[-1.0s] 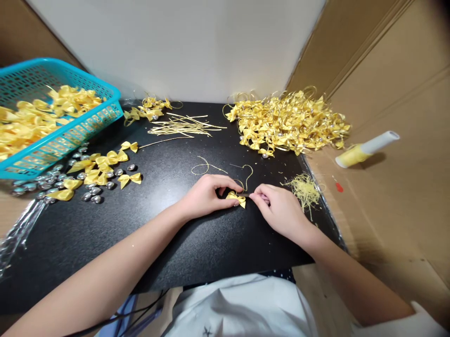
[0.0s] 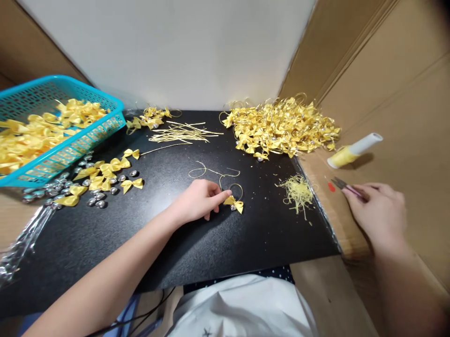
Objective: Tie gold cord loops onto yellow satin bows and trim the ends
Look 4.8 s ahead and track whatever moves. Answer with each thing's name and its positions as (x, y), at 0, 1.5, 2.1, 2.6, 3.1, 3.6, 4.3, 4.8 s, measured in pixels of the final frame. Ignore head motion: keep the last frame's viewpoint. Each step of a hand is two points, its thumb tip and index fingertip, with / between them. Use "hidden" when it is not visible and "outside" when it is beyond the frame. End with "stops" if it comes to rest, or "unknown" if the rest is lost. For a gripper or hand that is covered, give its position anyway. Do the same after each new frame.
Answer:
yellow satin bow with bell and gold cord loop: (234, 203) (235, 188) (235, 187) (237, 190) (236, 191) (236, 201) (233, 193) (233, 192)
left hand: (234, 193)/(221, 206) (232, 196)/(227, 205) (230, 196)/(227, 202) (233, 198)/(229, 207) (235, 198)/(230, 207) (236, 196)/(228, 209) (233, 198)/(231, 194) (232, 190)/(232, 191)
right hand: (347, 187)/(350, 190) (238, 193)/(237, 194) (239, 191)/(238, 194) (240, 192)/(242, 196) (237, 197)/(244, 201) (240, 193)/(248, 202) (238, 190)/(243, 201) (237, 189)/(243, 201)

